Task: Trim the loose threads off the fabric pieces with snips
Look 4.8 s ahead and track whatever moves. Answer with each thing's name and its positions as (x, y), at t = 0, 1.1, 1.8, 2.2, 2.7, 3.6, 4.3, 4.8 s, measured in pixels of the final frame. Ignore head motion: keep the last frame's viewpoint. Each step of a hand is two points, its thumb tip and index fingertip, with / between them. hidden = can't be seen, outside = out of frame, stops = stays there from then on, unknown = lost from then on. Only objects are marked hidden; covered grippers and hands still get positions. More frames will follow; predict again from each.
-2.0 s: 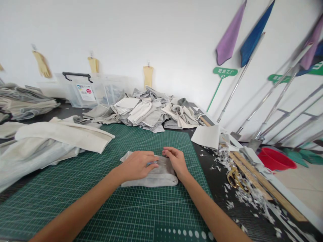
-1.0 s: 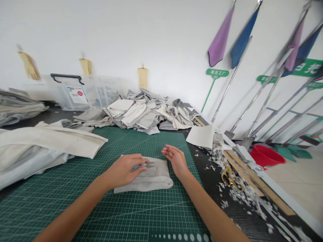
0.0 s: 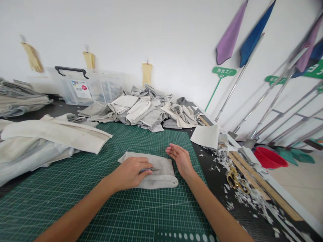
blue-handled thread snips: (148, 169) (153, 167) (150, 165) (156, 168) (152, 166) (150, 164) (154, 166) (152, 165)
left hand: (151, 172)/(155, 168) (154, 169)/(158, 166) (152, 168)/(156, 165) (158, 171)/(161, 168) (154, 167)/(158, 165) (151, 166)/(154, 163) (156, 169)/(160, 164) (154, 167)/(158, 164)

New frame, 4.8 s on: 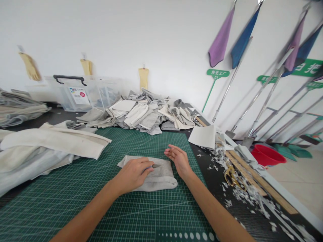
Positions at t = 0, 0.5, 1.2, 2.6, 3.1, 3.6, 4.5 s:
blue-handled thread snips: (150, 167) (148, 166) (154, 168) (151, 165) (158, 168) (156, 166) (152, 165)
left hand: (153, 169)/(156, 166) (150, 168)/(153, 165) (155, 170)/(159, 167) (153, 168)/(157, 163) (158, 170)/(162, 169) (158, 170)/(161, 159) (155, 168)/(158, 167)

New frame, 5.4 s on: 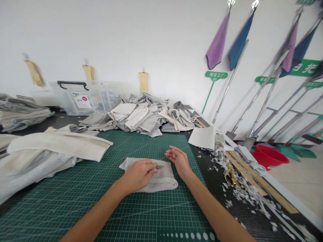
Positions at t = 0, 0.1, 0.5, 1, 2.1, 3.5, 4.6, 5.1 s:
blue-handled thread snips: (155, 168) (153, 168) (147, 166) (157, 170) (153, 167) (118, 152) (120, 156) (122, 156)
folded light gray fabric piece: (155, 177) (155, 177) (155, 177) (155, 177) (155, 177) (142, 157) hidden hidden
left hand: (156, 170)/(159, 169) (155, 170)/(158, 166) (149, 169)/(151, 165) (158, 173)/(162, 170) (155, 169)/(158, 169) (119, 153)/(123, 150) (119, 157)/(123, 154) (119, 158)/(124, 154)
right hand: (172, 150)/(170, 147) (172, 150)/(170, 147) (172, 150)/(170, 147) (171, 150)/(170, 147) (171, 150)/(170, 146) (155, 159)/(157, 151) (156, 149)/(155, 142) (155, 131)/(156, 125)

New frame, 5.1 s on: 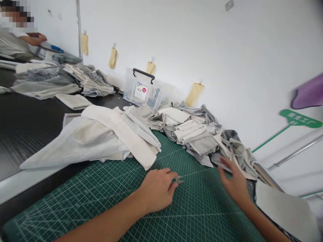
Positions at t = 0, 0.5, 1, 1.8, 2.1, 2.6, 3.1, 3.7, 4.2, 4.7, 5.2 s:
blue-handled thread snips: (177, 180) (175, 178) (174, 179) (167, 177) (165, 172) (155, 164) (145, 155) outside outside outside outside
flat gray white-edged fabric piece: hidden hidden (319, 107) (199, 225) (211, 199) (179, 173) (170, 206) stops
crumpled gray fabric piece: hidden hidden (309, 137) outside outside outside outside outside outside outside outside
left hand: (174, 182)/(178, 178) (172, 182)/(177, 177) (176, 181)/(178, 174) (174, 183)/(171, 172) (171, 178)/(169, 168) unknown

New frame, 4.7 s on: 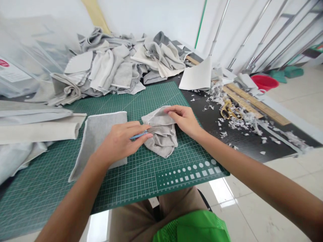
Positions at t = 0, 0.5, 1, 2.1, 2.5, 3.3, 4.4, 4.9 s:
blue-handled thread snips: (142, 134) (152, 141) (152, 141) (155, 146) (152, 142) (153, 143) (154, 143) (158, 144)
left hand: (150, 136)/(153, 129) (156, 146)/(159, 139) (156, 146)/(160, 139) (158, 150)/(161, 144) (154, 147)/(158, 141) (159, 147)/(162, 140) (161, 146)/(164, 142) (163, 148)/(166, 142)

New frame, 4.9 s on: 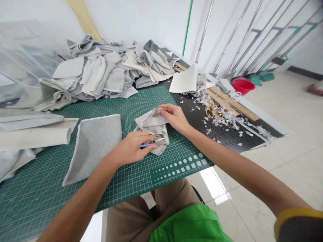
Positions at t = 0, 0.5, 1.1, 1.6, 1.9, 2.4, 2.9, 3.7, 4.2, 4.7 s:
left hand: (156, 146)/(158, 140) (155, 146)/(157, 140) (151, 144)/(153, 140) (152, 145)/(154, 139) (153, 145)/(155, 139) (154, 145)/(156, 141) (155, 145)/(157, 141) (150, 144)/(153, 141) (152, 145)/(155, 139) (154, 145)/(156, 139)

